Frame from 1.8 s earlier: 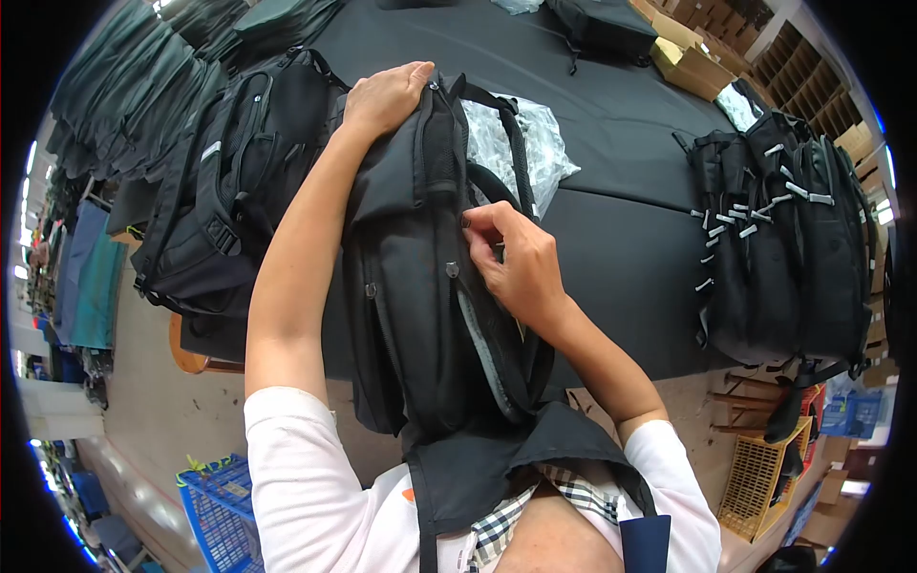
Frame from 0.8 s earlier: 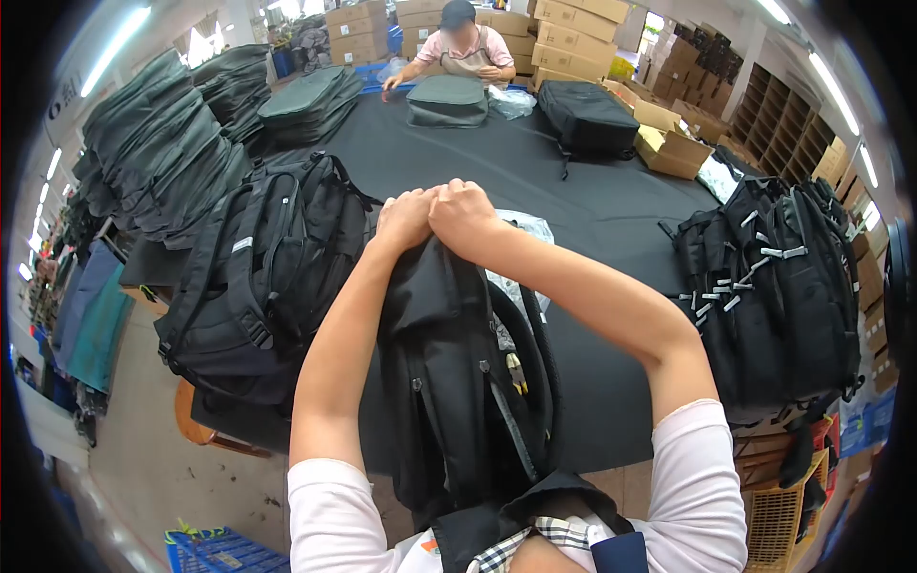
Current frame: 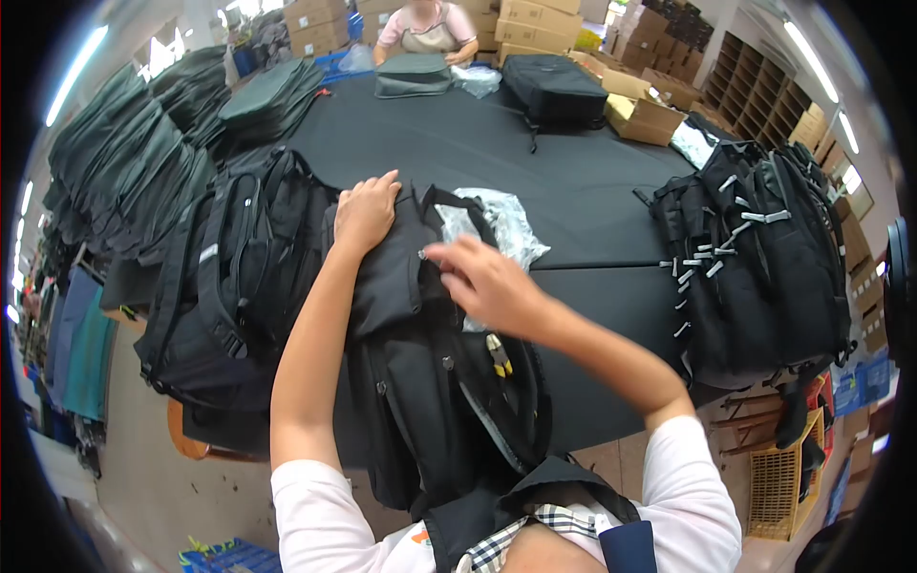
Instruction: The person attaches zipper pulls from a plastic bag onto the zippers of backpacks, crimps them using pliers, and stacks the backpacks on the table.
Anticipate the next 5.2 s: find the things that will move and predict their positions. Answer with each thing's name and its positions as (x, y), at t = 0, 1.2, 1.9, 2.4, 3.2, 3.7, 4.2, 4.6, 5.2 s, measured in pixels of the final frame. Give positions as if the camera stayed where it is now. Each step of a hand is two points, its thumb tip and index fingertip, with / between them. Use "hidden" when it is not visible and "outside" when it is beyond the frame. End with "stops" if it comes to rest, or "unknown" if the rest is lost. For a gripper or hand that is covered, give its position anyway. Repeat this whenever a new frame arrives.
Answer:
black backpack: (423, 344) (409, 355) (347, 389) (343, 393) (359, 379) (361, 383) (365, 365) stops
left hand: (396, 187)/(394, 171) (382, 419)/(412, 402) (298, 441)/(350, 396) (321, 456)/(332, 421) (353, 442)/(354, 413) (355, 442)/(355, 414) (341, 447)/(366, 409) unknown
right hand: (451, 282)/(438, 255) (511, 361)/(507, 320) (465, 363)/(446, 346) (484, 248)/(480, 241) (486, 254)/(480, 249) (488, 269)/(484, 258) (502, 240)/(498, 235) (488, 248)/(486, 243) (483, 249)/(482, 245)

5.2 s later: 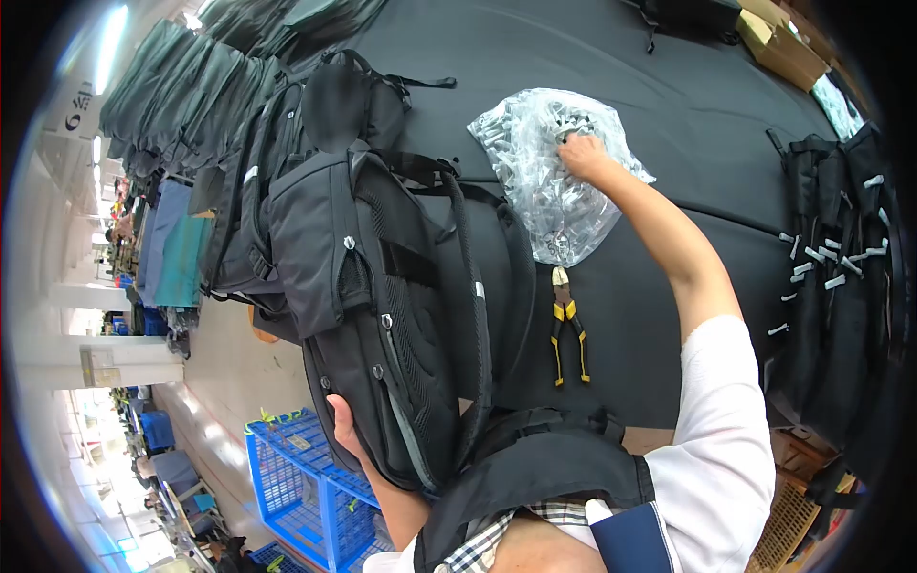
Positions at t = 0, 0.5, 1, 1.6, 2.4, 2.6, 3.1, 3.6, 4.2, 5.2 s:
black backpack: (365, 308) (372, 308) (380, 308) (392, 318) (393, 333) (393, 336) (395, 335) (392, 335) (387, 339) (422, 346)
white wrapped zipper pull: hidden hidden hidden (530, 244) (430, 227) (422, 236) (451, 249) (440, 247) (433, 251) (482, 269)
white wrapped zipper pull: hidden hidden hidden hidden hidden hidden (513, 270) (487, 323) (468, 331) (500, 347)
white wrapped zipper pull: hidden hidden hidden hidden hidden hidden hidden (518, 327) (501, 338) (510, 373)
right hand: (569, 161)/(569, 156) (597, 174)/(602, 170) (594, 182)/(589, 170) (541, 255)/(528, 220) (459, 230)/(425, 217) (457, 235)/(418, 227) (507, 280)/(488, 263) (477, 335)/(466, 331) (457, 336)/(447, 328) (508, 376)/(521, 363)

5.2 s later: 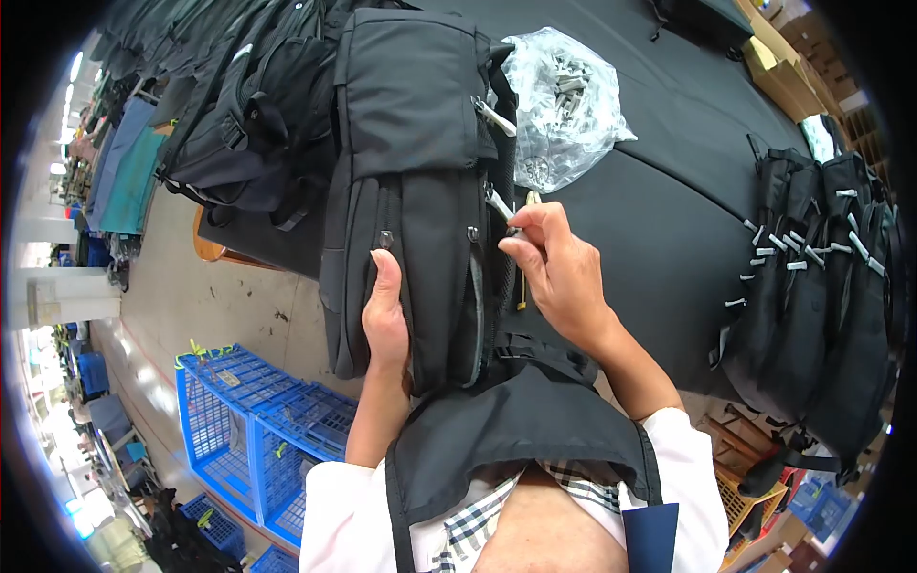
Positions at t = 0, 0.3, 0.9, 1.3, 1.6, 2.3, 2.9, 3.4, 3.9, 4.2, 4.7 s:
black backpack: (413, 193) (407, 198) (369, 206) (368, 212) (384, 213) (392, 226) (387, 220) (385, 223) (339, 235) (306, 228) (322, 228)
white wrapped zipper pull: (497, 119) (502, 117) hidden hidden hidden hidden hidden hidden hidden (348, 87) hidden
white wrapped zipper pull: (500, 205) (498, 209) (492, 220) (487, 229) hidden hidden hidden hidden hidden (394, 167) hidden
white wrapped zipper pull: (513, 227) (516, 236) (502, 235) (494, 270) (497, 272) (504, 280) hidden hidden hidden (411, 202) hidden
white wrapped zipper pull: hidden hidden hidden (590, 267) (455, 283) (475, 224) (446, 279) (422, 323) (383, 307) (310, 242) (365, 227)
left hand: (370, 248)/(443, 228) (399, 252)/(424, 234) (393, 249)/(431, 236) (411, 266)/(425, 231) (440, 276)/(443, 242) (434, 293)/(437, 249) (455, 293)/(465, 255) (476, 304)/(483, 269) (392, 285)/(440, 268) (291, 229)/(344, 200) (338, 225)/(414, 188)
right hand: (505, 238)/(520, 226) (475, 225)/(487, 221) (478, 236)/(484, 229) (572, 273)/(558, 240) (460, 272)/(440, 236) (470, 260)/(463, 250) (427, 266)/(424, 265) (416, 358)/(408, 290) (395, 362)/(388, 286) (511, 300)/(541, 244) (514, 306)/(536, 263)

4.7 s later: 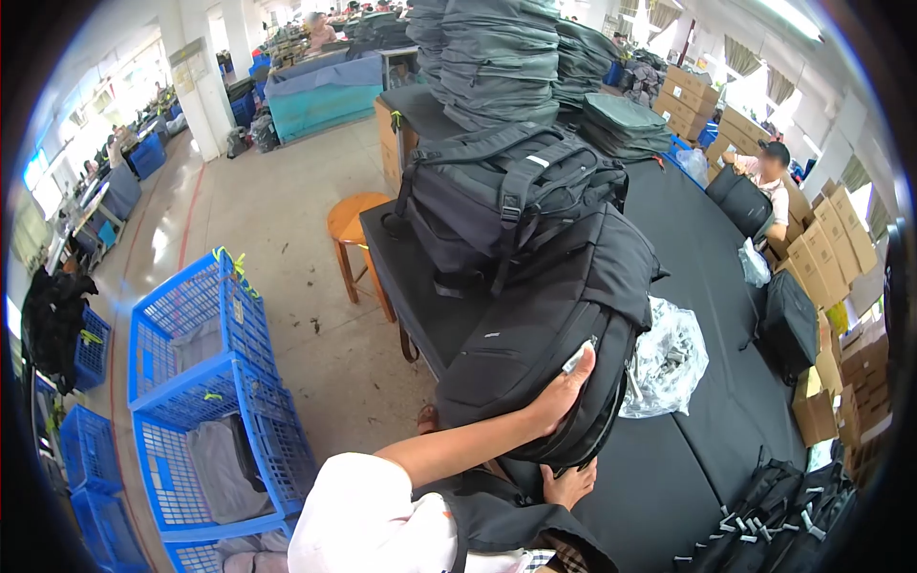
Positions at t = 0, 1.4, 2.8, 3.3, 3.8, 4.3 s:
black backpack: (552, 337) (602, 356) (603, 352) (606, 353) (616, 345) (615, 345)
yellow and black pliers: hidden (617, 443) (617, 431) (617, 435) (619, 443) (625, 424)
white wrapped zipper pull: hidden (650, 398) (651, 389) (650, 392) (652, 377) (649, 380)
white wrapped zipper pull: hidden (647, 416) (647, 408) (644, 413) (646, 394) (643, 398)
white wrapped zipper pull: (576, 358) (607, 403) (613, 403) (606, 400) (595, 372) (590, 374)
left hand: (585, 348)/(604, 360) (617, 400)/(622, 412) (626, 397)/(625, 405) (615, 393)/(620, 403) (621, 378)/(618, 367) (616, 380)/(613, 368)
right hand: (551, 471)/(588, 452) (604, 503)/(591, 464) (604, 477)/(581, 455) (615, 488)/(592, 457) (611, 496)/(598, 461) (627, 479)/(604, 448)

